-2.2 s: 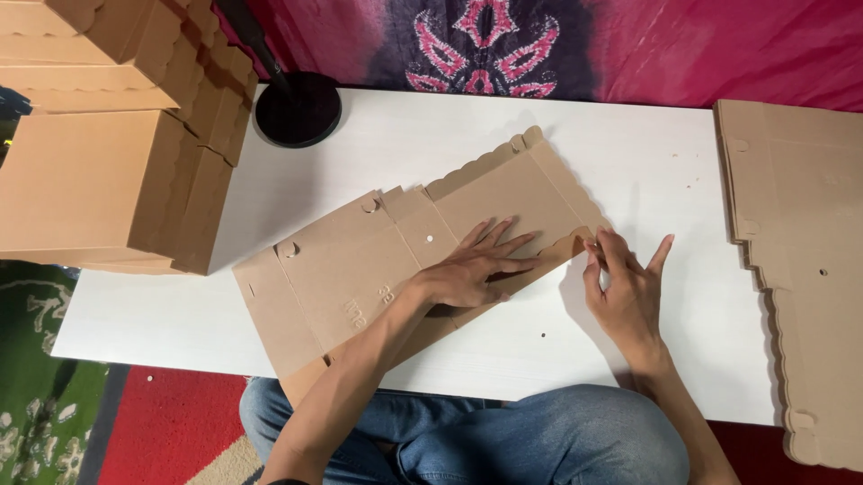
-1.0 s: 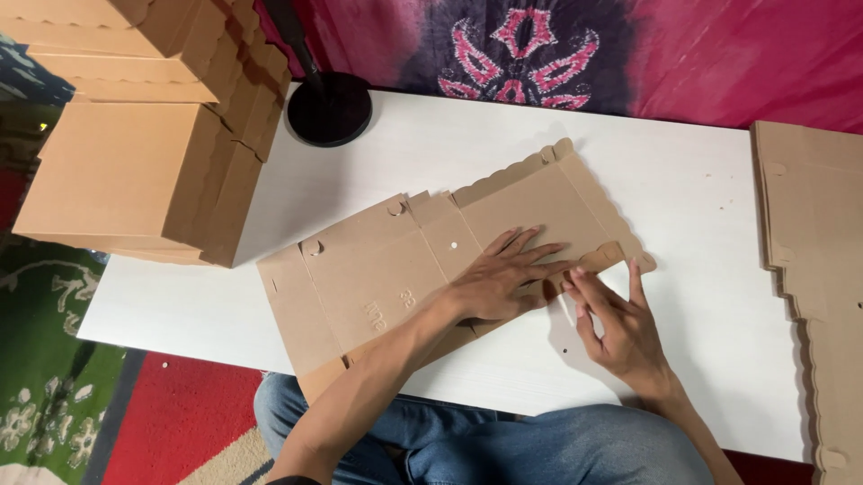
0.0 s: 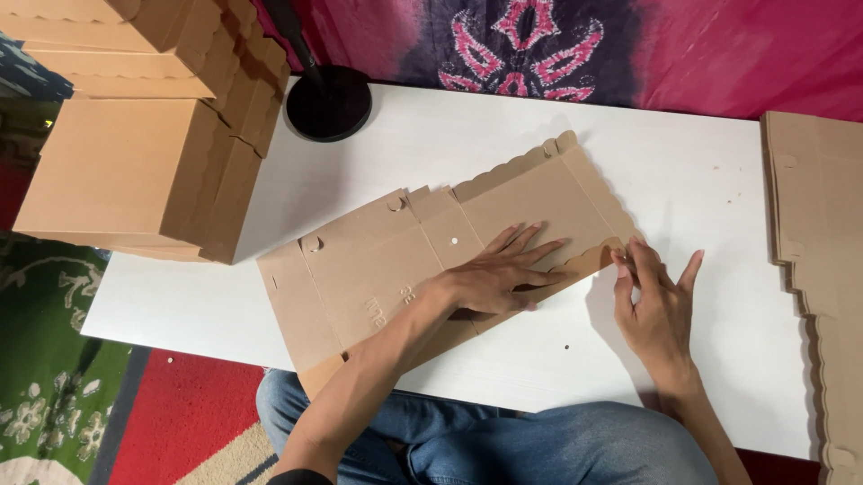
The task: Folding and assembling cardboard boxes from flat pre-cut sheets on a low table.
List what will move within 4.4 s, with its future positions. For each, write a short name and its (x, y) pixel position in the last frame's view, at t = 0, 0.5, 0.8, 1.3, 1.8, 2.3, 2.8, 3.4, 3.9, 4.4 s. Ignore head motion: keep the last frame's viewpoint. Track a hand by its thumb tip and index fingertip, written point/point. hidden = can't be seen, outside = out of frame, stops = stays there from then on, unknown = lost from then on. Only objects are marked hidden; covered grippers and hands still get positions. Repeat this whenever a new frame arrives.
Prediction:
left hand: (533, 305)/(564, 279) (546, 291)/(555, 250) (549, 294)/(559, 247) (538, 295)/(560, 273) (544, 294)/(560, 274) (586, 304)/(595, 263) (560, 340)/(566, 286) (582, 351)/(601, 278) (561, 313)/(565, 294) (570, 307)/(571, 294)
right hand: (623, 267)/(626, 243) (568, 308)/(559, 273) (607, 274)/(608, 241) (604, 280)/(604, 255) (614, 271)/(607, 259) (626, 266)/(624, 249) (628, 267)/(625, 248) (626, 267)/(624, 246) (621, 268)/(621, 245) (608, 280)/(602, 261)

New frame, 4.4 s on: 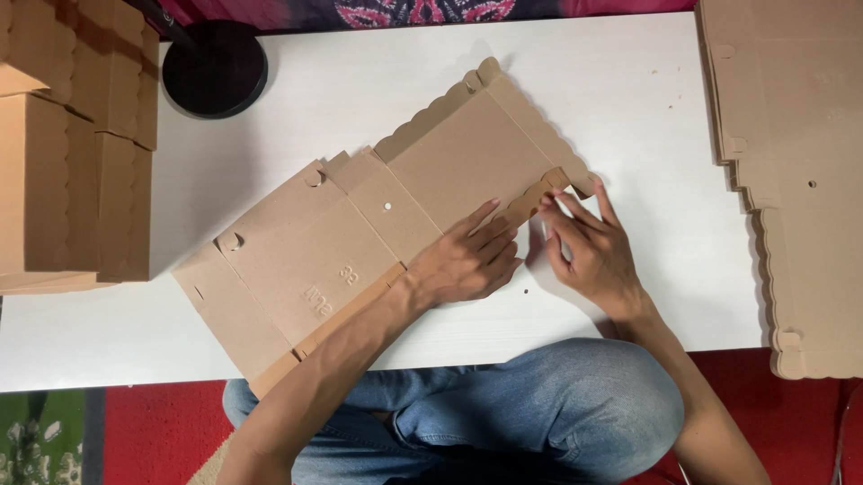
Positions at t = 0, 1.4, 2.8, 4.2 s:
left hand: (514, 263)/(514, 248) (504, 257)/(503, 251) (515, 278)/(517, 228) (509, 280)/(504, 246)
right hand: (549, 225)/(539, 207) (572, 201)/(561, 183) (555, 212)/(550, 191) (555, 224)/(541, 211)

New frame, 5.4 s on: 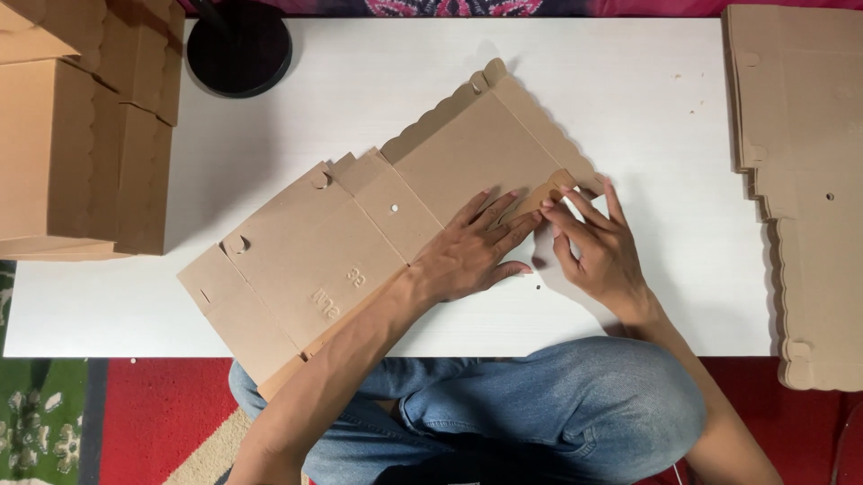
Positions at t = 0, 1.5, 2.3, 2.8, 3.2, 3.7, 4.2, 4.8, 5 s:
left hand: (530, 273)/(537, 219) (529, 254)/(525, 237) (524, 251)/(509, 245) (523, 255)/(511, 246) (522, 256)/(510, 247) (522, 259)/(512, 248) (530, 287)/(541, 228) (531, 267)/(505, 259) (528, 261)/(500, 259)
right hand: (558, 224)/(544, 207) (574, 210)/(561, 194) (569, 215)/(557, 200) (563, 221)/(551, 205) (578, 207)/(566, 190) (548, 237)/(534, 223) (587, 214)/(573, 187) stops

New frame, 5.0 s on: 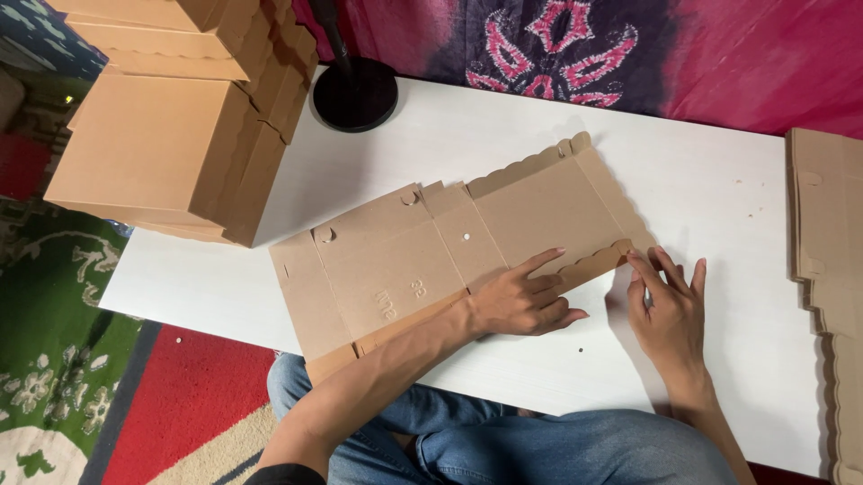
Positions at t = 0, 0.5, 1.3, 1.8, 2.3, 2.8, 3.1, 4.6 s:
left hand: (581, 312)/(553, 307) (569, 301)/(582, 275) (560, 297)/(584, 280) (547, 304)/(578, 282) (550, 306)/(577, 278) (551, 306)/(576, 277) (549, 308)/(576, 278) (548, 300)/(574, 270)
right hand: (638, 283)/(630, 254) (633, 289)/(624, 263) (636, 279)/(629, 262) (602, 299)/(589, 282) (625, 288)/(615, 274) (620, 293)/(610, 277) (607, 301)/(592, 286) (590, 297)/(577, 284)

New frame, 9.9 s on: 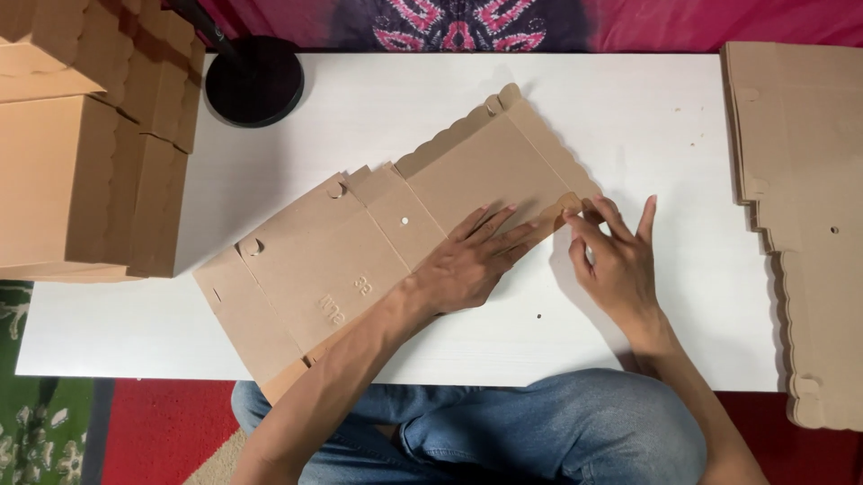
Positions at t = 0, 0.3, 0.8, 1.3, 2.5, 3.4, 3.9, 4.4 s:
left hand: (507, 267)/(530, 245) (523, 281)/(520, 267) (536, 291)/(533, 256) (526, 271)/(511, 263) (523, 274)/(511, 267) (534, 301)/(535, 254) (534, 287)/(512, 275) (535, 288)/(525, 263)
right hand: (577, 232)/(568, 216) (582, 225)/(572, 209) (568, 243)/(554, 227) (541, 266)/(526, 250) (548, 260)/(535, 242) (579, 231)/(571, 214) stops

